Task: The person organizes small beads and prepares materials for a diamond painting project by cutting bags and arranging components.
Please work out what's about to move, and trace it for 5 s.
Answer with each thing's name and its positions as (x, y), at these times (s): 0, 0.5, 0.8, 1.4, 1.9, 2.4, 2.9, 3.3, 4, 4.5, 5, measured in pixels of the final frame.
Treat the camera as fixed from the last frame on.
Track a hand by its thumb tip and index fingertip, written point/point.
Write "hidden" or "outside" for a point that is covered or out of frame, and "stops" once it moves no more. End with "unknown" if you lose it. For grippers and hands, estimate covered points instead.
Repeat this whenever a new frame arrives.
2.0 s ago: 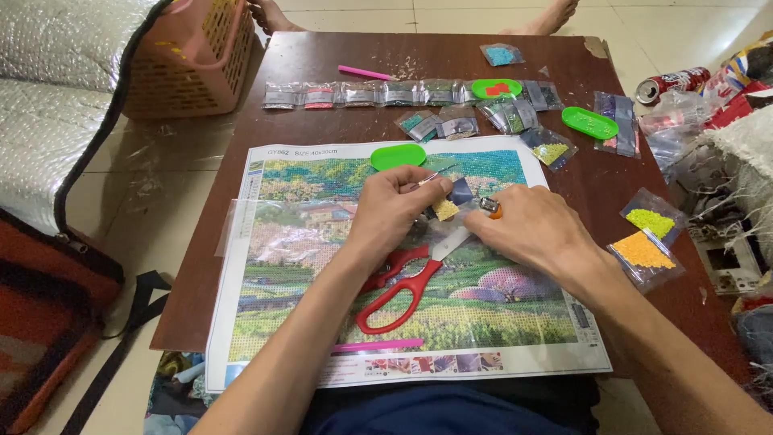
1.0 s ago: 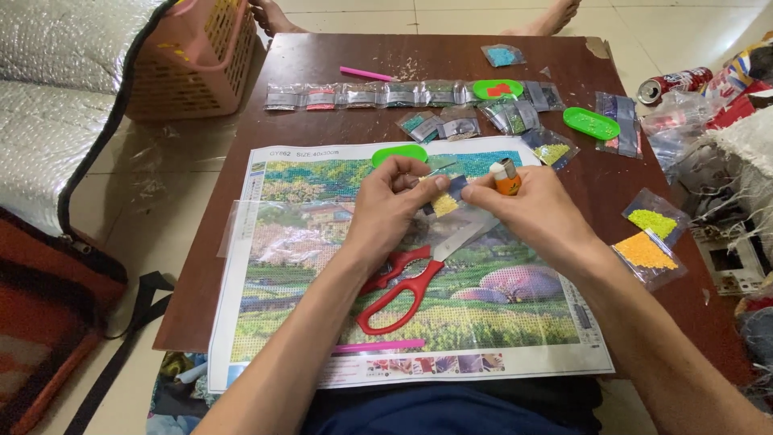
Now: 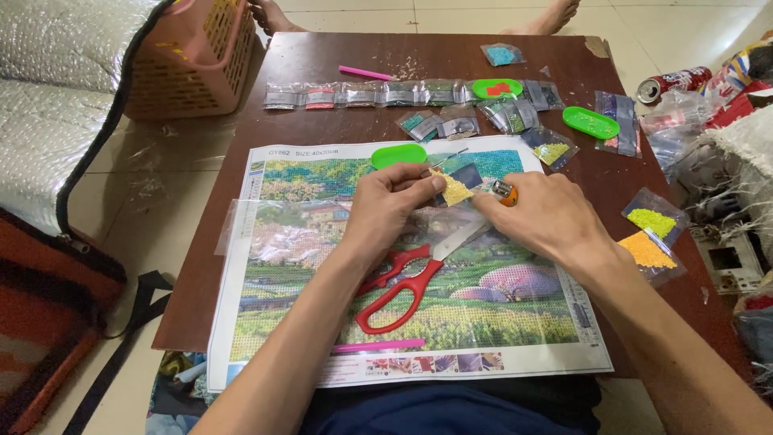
orange lighter: (505, 193) (499, 197) (498, 197) (524, 175) (513, 174) (513, 158) (499, 150) (505, 157) (493, 199) stops
small bag of pale yellow beads: (458, 185) (459, 187) (460, 188) (456, 187) (457, 188) (433, 181) (440, 164) (447, 173) (434, 190) (437, 194) (444, 199)
left hand: (440, 183)/(431, 170) (441, 186)/(434, 172) (444, 187)/(435, 172) (443, 184)/(434, 175) (445, 186)/(434, 174) (423, 169)/(421, 162) (410, 163)/(423, 174) (424, 144)/(433, 167) (431, 169)/(430, 180) (434, 173)/(436, 181) (441, 177)/(442, 187)
right hand: (478, 197)/(520, 225) (479, 206)/(515, 231) (484, 205)/(515, 232) (498, 192)/(514, 212) (472, 183)/(483, 205) (465, 186)/(464, 138) (460, 163)/(461, 172) (464, 168)/(467, 179) (480, 156)/(480, 210) (456, 195)/(503, 230) (475, 206)/(507, 231)

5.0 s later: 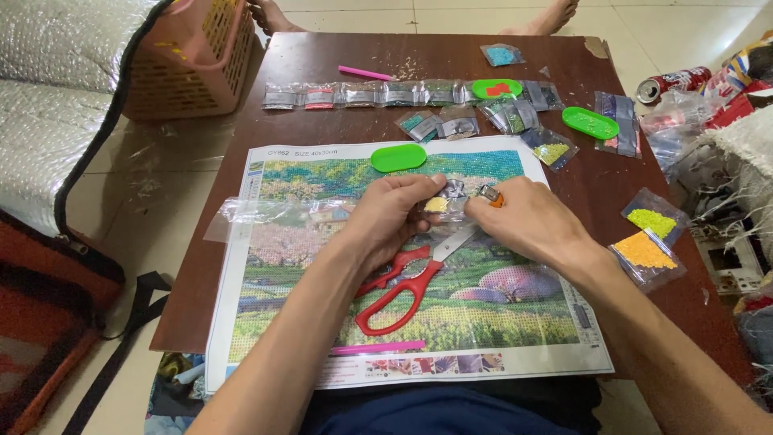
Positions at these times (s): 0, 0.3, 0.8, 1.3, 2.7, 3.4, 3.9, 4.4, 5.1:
orange lighter: (493, 197) (494, 197) (503, 194) (512, 171) (499, 203) (500, 203) (499, 205) (513, 180) (521, 160)
small bag of pale yellow beads: (443, 199) (444, 201) (445, 199) (454, 197) (456, 191) (452, 188) (451, 186) (453, 187) (460, 182)
right hand: (474, 206)/(506, 231) (477, 204)/(508, 229) (479, 209)/(513, 228) (465, 173)/(489, 207) (488, 210)/(518, 232) (488, 208)/(519, 230) (488, 216)/(523, 236) (475, 179)/(486, 215) (481, 172)/(484, 180)

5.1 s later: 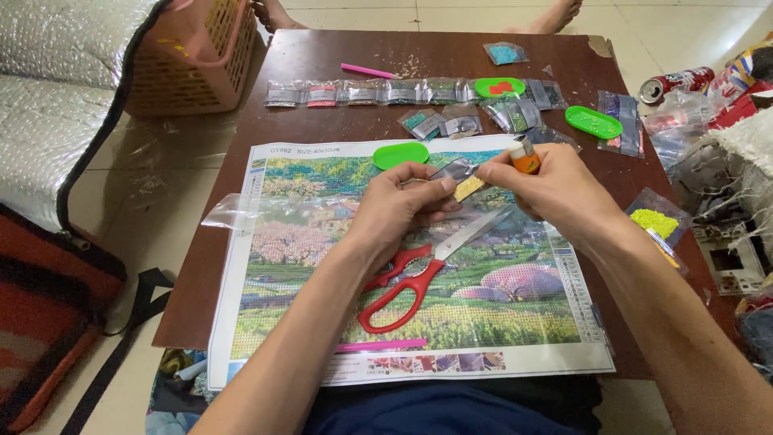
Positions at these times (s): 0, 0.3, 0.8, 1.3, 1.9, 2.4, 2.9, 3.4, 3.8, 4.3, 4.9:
orange lighter: (524, 158) (526, 158) (518, 155) (518, 155) (528, 158) (522, 162) (517, 163) (513, 167) (517, 162) (507, 171) (512, 164)
small bag of pale yellow beads: (463, 180) (463, 182) (464, 180) (468, 191) (465, 198) (470, 196) (467, 195) (465, 201) (467, 191) (463, 203) (451, 199)
left hand: (453, 184)/(440, 180) (446, 183)/(438, 175) (440, 157)/(449, 174) (454, 183)/(449, 177) (457, 177)/(451, 171) (450, 184)/(451, 176) (449, 189)/(449, 178) (452, 181)/(453, 174) (450, 186)/(447, 172) (455, 187)/(455, 178) (445, 174)/(442, 171)
right hand: (484, 170)/(487, 178) (489, 179)/(471, 151) (480, 173)/(483, 172) (478, 170)/(479, 166) (486, 166)/(486, 182) (483, 181)/(481, 178) (485, 183)/(483, 181) (484, 187)/(479, 186) (479, 177)/(480, 176) (468, 185)/(469, 184) (475, 188)/(469, 181)

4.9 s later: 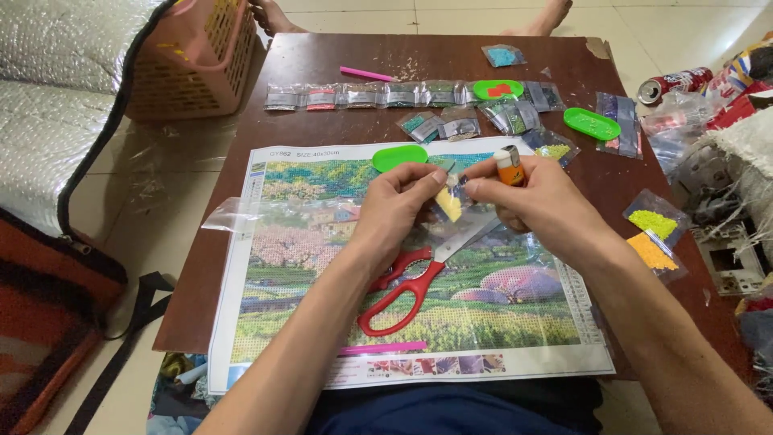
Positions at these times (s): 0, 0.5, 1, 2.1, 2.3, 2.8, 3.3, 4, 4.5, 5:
orange lighter: (510, 167) (511, 169) (510, 167) (520, 154) (519, 158) (513, 159) (518, 159) (519, 160) (510, 199) (514, 190)
small bag of pale yellow beads: (449, 202) (451, 206) (454, 208) (460, 190) (463, 185) (463, 192) (463, 182) (452, 168) stops
long clear plastic strip: (316, 219) (317, 217) (317, 211) (325, 193) (325, 194) (321, 201) (322, 202) (316, 209) stops
left hand: (443, 177)/(441, 173) (448, 179)/(444, 174) (453, 181)/(453, 173) (478, 194)/(475, 166) (464, 186)/(469, 169) (458, 177)/(464, 172) (461, 193)/(460, 170) (444, 174)/(440, 163) (443, 165)/(438, 163) (440, 169)/(438, 168)
right hand: (473, 191)/(467, 183) (474, 194)/(469, 182) (468, 189)/(468, 181) (485, 172)/(485, 177) (479, 176)/(476, 176) (464, 182)/(468, 171) (478, 183)/(480, 176) (482, 174)/(484, 174) (501, 165)/(498, 217) (480, 188)/(519, 231)

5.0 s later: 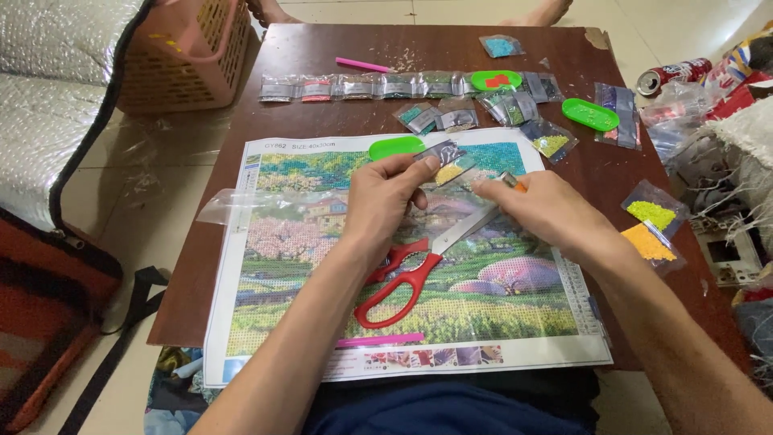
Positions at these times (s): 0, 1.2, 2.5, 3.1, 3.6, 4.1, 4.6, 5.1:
orange lighter: (513, 184) (501, 196) (501, 191) (519, 161) (519, 160) (624, 165) (565, 120) (567, 117)
small bag of pale yellow beads: (446, 163) (454, 174) (456, 175) (454, 176) (463, 181) (601, 203) stops
left hand: (438, 163)/(436, 162) (450, 170)/(446, 180) (450, 174)/(448, 185) (453, 176)/(451, 182) (450, 185)/(445, 175) (442, 184)/(443, 175) stops
right hand: (479, 182)/(518, 225) (487, 206)/(520, 228) (484, 200)/(520, 225) (478, 180)/(488, 189) (475, 182)/(482, 184) (615, 190)/(631, 194) (542, 145)/(569, 142) (541, 152)/(571, 115)

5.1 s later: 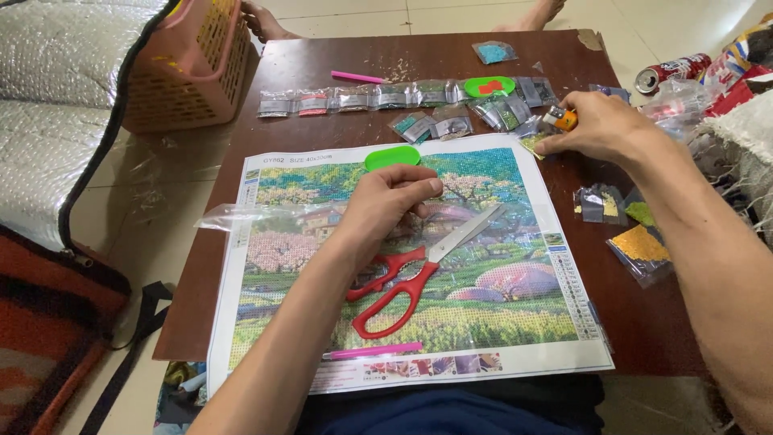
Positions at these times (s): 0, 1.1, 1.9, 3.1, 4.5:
orange lighter: (562, 118) (681, 136) (646, 184) (655, 146) (558, 139)
small bag of yellow-green beads: (535, 140) (611, 150) (585, 184) (574, 181) (574, 181)
left hand: (436, 188)/(438, 183) (435, 174)/(439, 181) (441, 182)/(447, 191) (450, 190)/(454, 195) (448, 195)/(453, 196)
right hand: (537, 154)/(565, 116) (638, 153)/(640, 152) (622, 204)/(610, 189) (620, 156)/(622, 148) (582, 154)/(537, 128)

